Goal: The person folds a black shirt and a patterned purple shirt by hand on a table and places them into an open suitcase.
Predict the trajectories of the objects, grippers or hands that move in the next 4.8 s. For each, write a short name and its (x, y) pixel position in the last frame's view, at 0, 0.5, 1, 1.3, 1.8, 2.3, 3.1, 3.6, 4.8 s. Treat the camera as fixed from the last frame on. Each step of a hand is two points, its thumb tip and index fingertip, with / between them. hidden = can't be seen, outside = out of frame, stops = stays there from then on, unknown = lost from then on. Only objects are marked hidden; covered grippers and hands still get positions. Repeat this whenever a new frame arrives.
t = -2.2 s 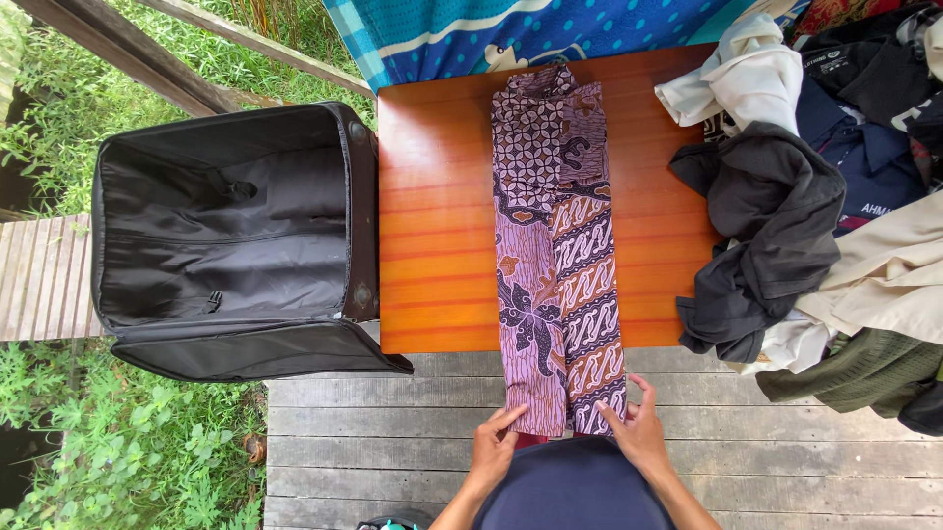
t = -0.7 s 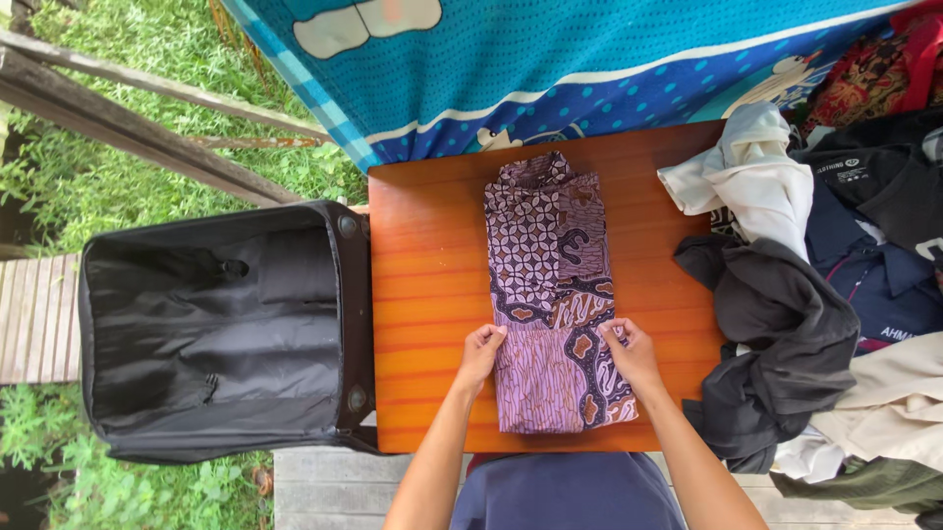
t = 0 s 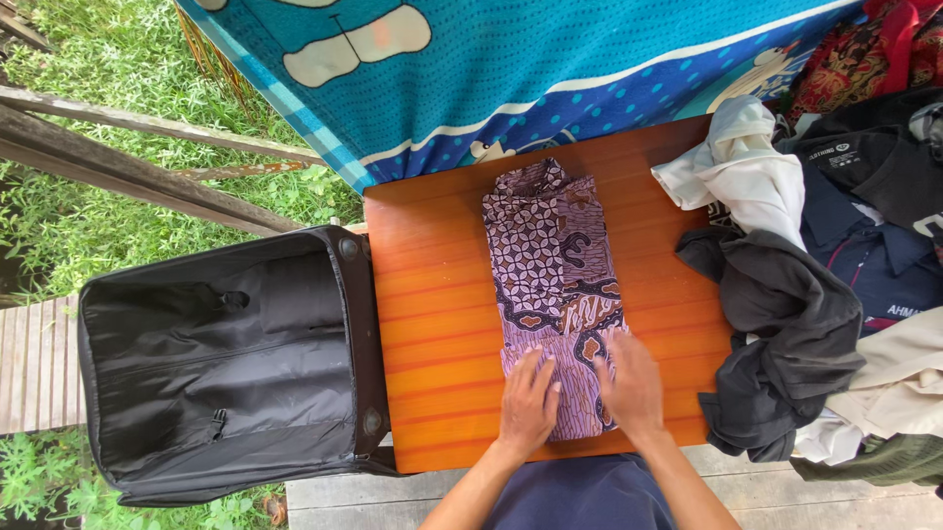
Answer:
purple patterned batik shirt: (554, 303) (554, 308) (554, 308) (554, 308) (529, 335) (521, 306) (514, 298) (511, 293) (519, 306)
left hand: (555, 383)/(548, 356) (571, 392)/(556, 351) (551, 454)/(538, 397) (519, 451)/(525, 411) (490, 456)/(491, 443) (477, 355)/(474, 352) (476, 345)/(470, 346) (490, 353)/(477, 342) (512, 413)/(490, 365)
right hand: (597, 360)/(609, 333) (577, 383)/(604, 339) (604, 449)/(611, 381) (614, 440)/(593, 389) (613, 444)/(603, 428) (585, 345)/(597, 347) (573, 319)/(586, 322) (562, 329)/(573, 313) (590, 393)/(575, 340)

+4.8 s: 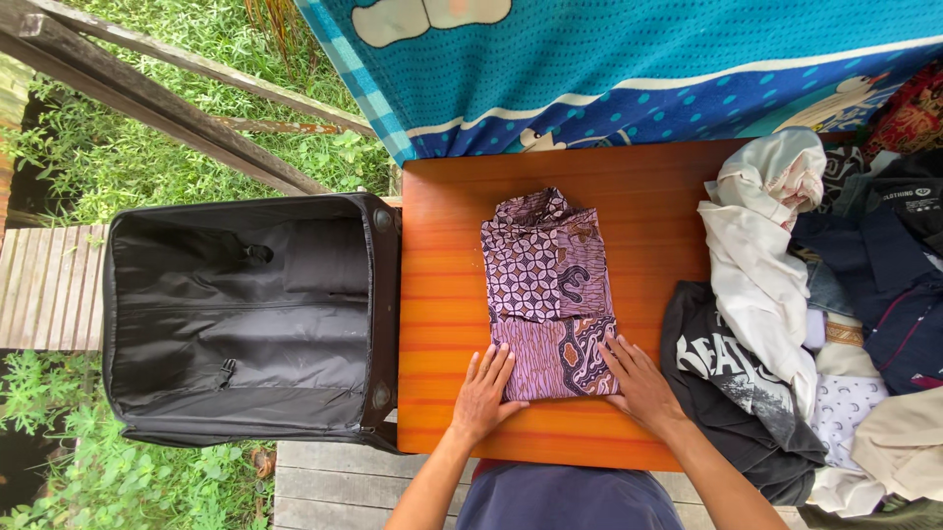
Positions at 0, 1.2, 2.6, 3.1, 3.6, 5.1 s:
purple patterned batik shirt: (548, 299) (547, 291) (541, 287) (541, 287) (554, 325) (342, 252)
left hand: (524, 405)/(510, 354) (489, 277)/(486, 278) (536, 288)/(505, 256) (509, 300)/(473, 284) (507, 316)/(507, 316) (294, 251)/(292, 249)
right hand: (606, 398)/(600, 342) (598, 265)/(613, 263) (543, 288)/(574, 248) (563, 293)/(613, 259) (593, 317)/(592, 316) (348, 300)/(359, 262)

